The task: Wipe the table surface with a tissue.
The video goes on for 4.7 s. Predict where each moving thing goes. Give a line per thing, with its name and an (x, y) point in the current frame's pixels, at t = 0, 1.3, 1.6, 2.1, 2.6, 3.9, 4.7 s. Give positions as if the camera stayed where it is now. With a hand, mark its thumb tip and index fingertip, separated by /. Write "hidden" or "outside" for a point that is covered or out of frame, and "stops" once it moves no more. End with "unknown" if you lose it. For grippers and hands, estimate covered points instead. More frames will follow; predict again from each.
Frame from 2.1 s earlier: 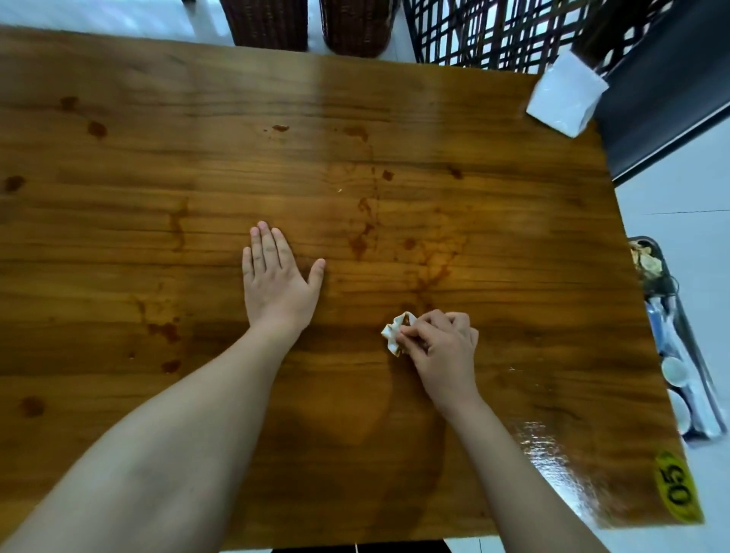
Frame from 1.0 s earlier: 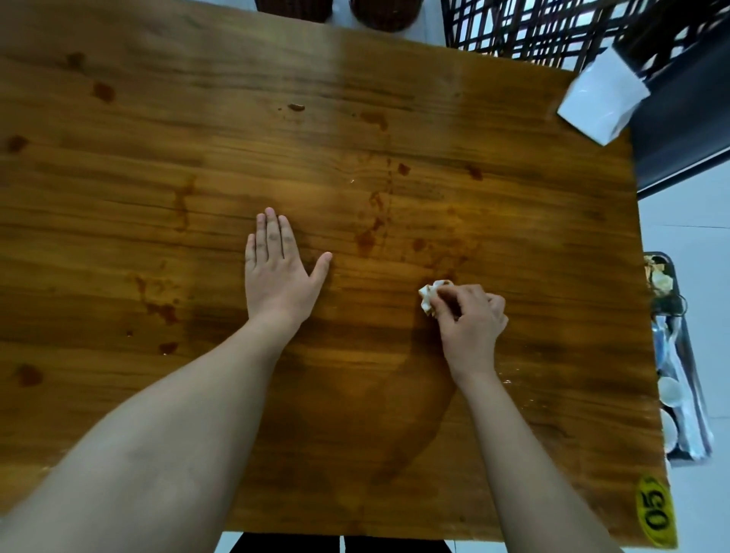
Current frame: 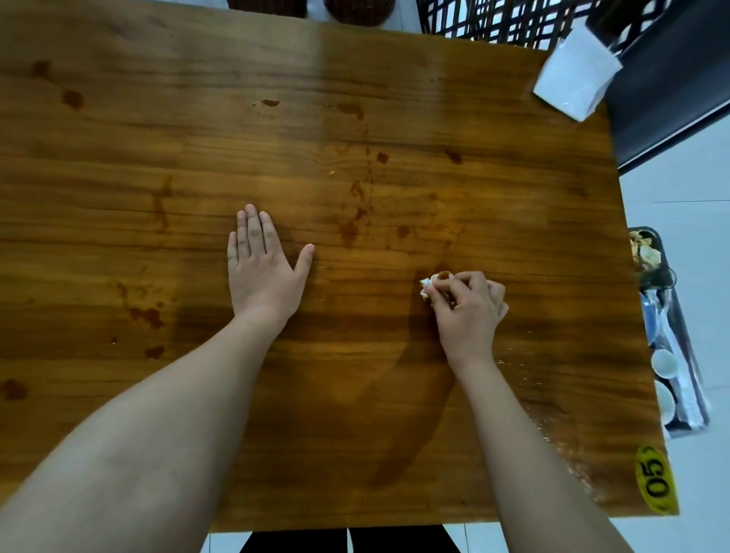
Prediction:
crumpled stained tissue: (433, 285) (452, 248) (468, 206) (472, 216) (474, 241) (472, 169) (455, 205)
left hand: (306, 242)/(256, 208) (306, 243)/(255, 207) (308, 242)/(256, 207) (306, 243)/(256, 207) (307, 241)/(256, 206) (465, 308)/(456, 277) (469, 308)/(470, 265)
right hand: (430, 289)/(435, 284) (455, 242)/(459, 242) (474, 198)/(475, 201) (477, 213)/(479, 215) (478, 239)/(480, 236) (481, 160)/(480, 158) (461, 197)/(459, 195)

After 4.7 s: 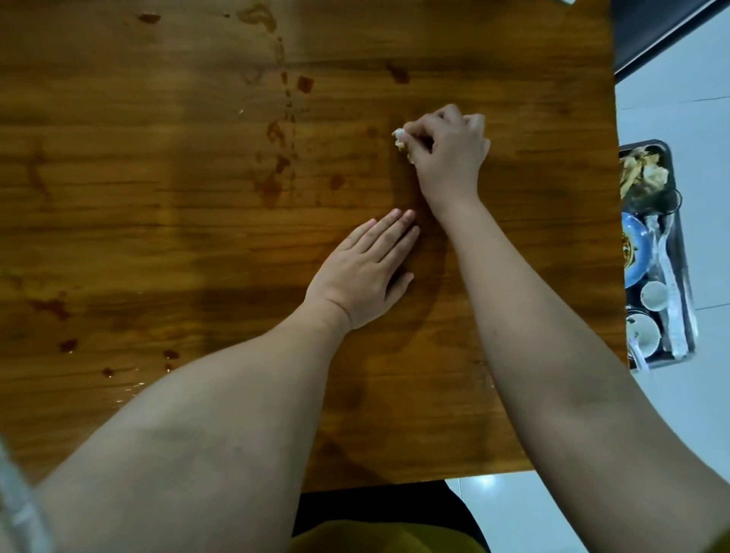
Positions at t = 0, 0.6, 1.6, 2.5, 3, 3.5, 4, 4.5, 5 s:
crumpled stained tissue: (403, 140) (390, 132) (367, 148) (351, 126) (340, 192) (320, 167) (350, 176) (514, 215) (524, 239)
left hand: (416, 269)/(418, 217) (417, 271)/(419, 218) (410, 270)/(407, 223) (408, 271)/(404, 227) (405, 273)/(393, 242) (406, 274)/(392, 257) (418, 268)/(413, 228) (417, 268)/(423, 213) (418, 267)/(422, 212)
right hand: (406, 129)/(408, 127) (395, 119)/(396, 115) (371, 134)/(368, 129) (354, 109)/(350, 102) (338, 178)/(331, 170) (319, 150)/(315, 145) (347, 162)/(346, 155) (524, 214)/(526, 210) (535, 219)/(539, 221)

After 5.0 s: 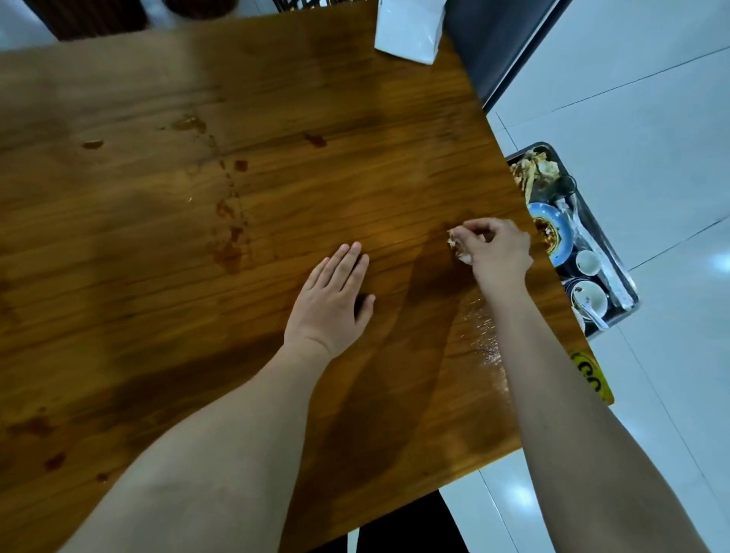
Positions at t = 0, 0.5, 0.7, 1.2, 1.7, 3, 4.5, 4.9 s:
white paper tissue: (412, 14) (412, 14) (412, 14) (412, 14) (412, 14) outside (426, 145) (425, 168)
left hand: (376, 287)/(366, 242) (385, 254)/(370, 227) (392, 187)/(379, 170) (382, 74)/(369, 66) (404, 50)/(383, 20) (404, 53)/(388, 33) (369, 177)/(364, 151) (360, 219)/(346, 193)
right hand: (457, 223)/(462, 224) (458, 158)/(462, 157) (465, 128)/(469, 126) (442, 42)/(449, 30) outside outside (422, 166)/(433, 163) (416, 193)/(421, 187)

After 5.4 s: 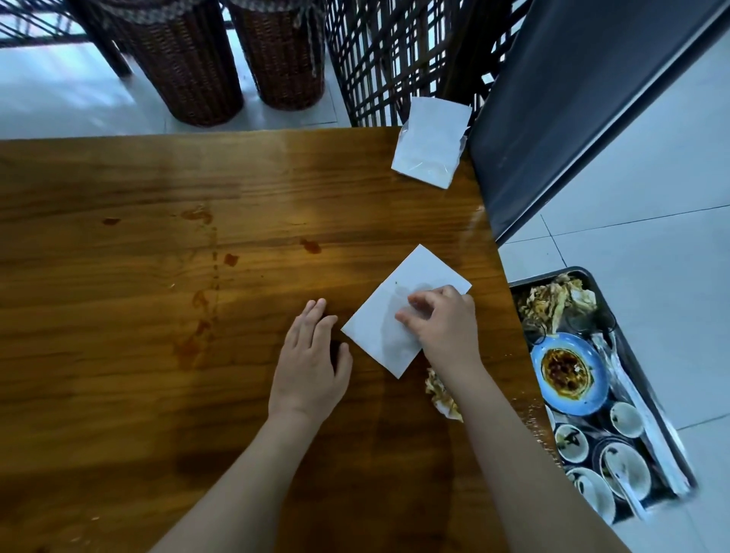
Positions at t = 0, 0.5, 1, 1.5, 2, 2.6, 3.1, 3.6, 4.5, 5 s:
white paper tissue: (404, 308) (394, 314) (354, 336) (344, 355) (337, 356) (189, 353) (197, 351) (196, 307) (190, 280) (187, 307)
left hand: (343, 337)/(333, 307) (334, 340)/(333, 305) (279, 379)/(282, 343) (251, 398)/(257, 363) (200, 421)/(208, 387) (91, 361)/(99, 330) (111, 317)/(121, 288) (126, 314)/(135, 289) stops
right hand: (399, 301)/(412, 290) (399, 299)/(404, 298) (371, 311)/(377, 303) (346, 359)/(343, 326) (332, 355)/(334, 346) (189, 336)/(198, 319) (198, 364)/(195, 329) (195, 314)/(209, 307) (184, 280)/(195, 278) (185, 315)/(190, 309)

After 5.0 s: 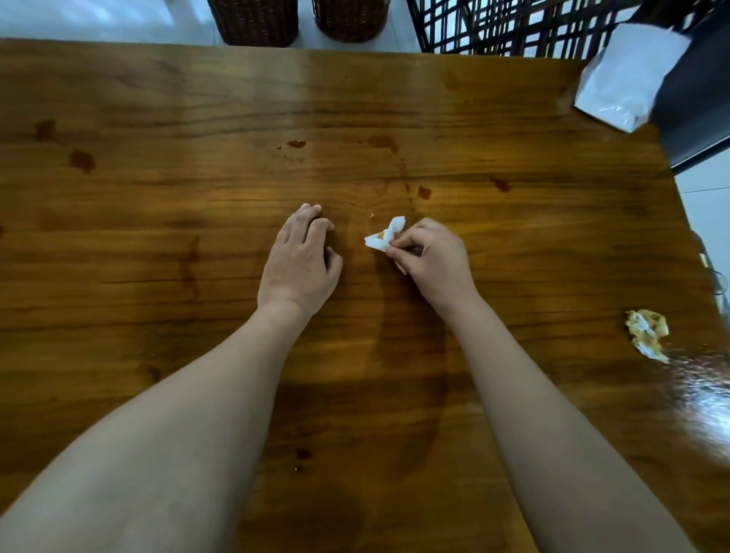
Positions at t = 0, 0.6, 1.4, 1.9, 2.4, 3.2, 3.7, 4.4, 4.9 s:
white paper tissue: (389, 239) (378, 193) (361, 190) (397, 209) (402, 192) (414, 195) (419, 136) (473, 193) (494, 187)
left hand: (328, 244)/(327, 222) (329, 244)/(327, 220) (338, 239)/(325, 212) (342, 234)/(324, 205) (369, 195)/(334, 163) stops
right hand: (387, 247)/(387, 242) (378, 192)/(374, 196) (366, 191)/(357, 190) (402, 214)/(391, 210) (407, 194)/(399, 193) (417, 200)/(409, 194) (420, 136)/(415, 132) (474, 200)/(472, 192) (494, 193)/(491, 188)

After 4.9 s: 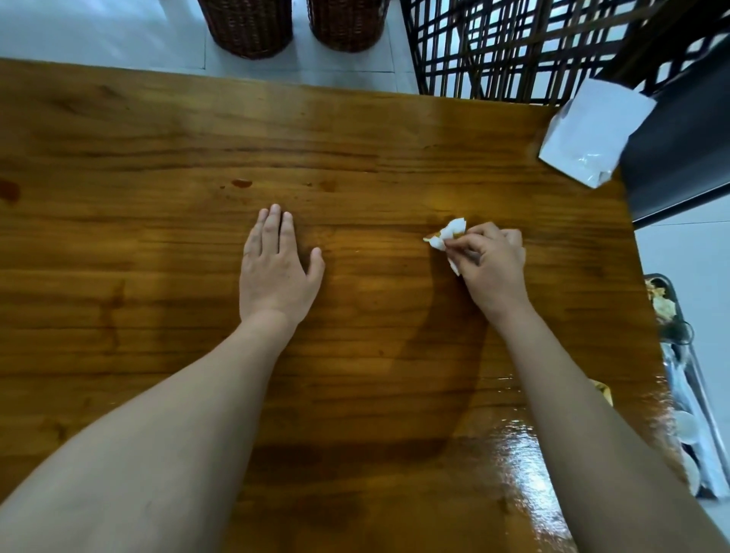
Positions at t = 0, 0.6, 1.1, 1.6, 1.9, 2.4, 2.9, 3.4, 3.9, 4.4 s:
white paper tissue: (448, 238) (459, 238) (431, 208) (431, 220) (477, 173) (451, 176) (406, 157) (402, 126) (341, 140) (316, 165)
right hand: (447, 245)/(446, 238) (458, 245)/(456, 238) (433, 214)/(428, 207) (434, 225)/(430, 217) (477, 177)/(475, 172) (453, 180)/(447, 178) (408, 160)/(403, 157) (406, 127)/(399, 126) (343, 142)/(337, 140) (316, 168)/(309, 164)

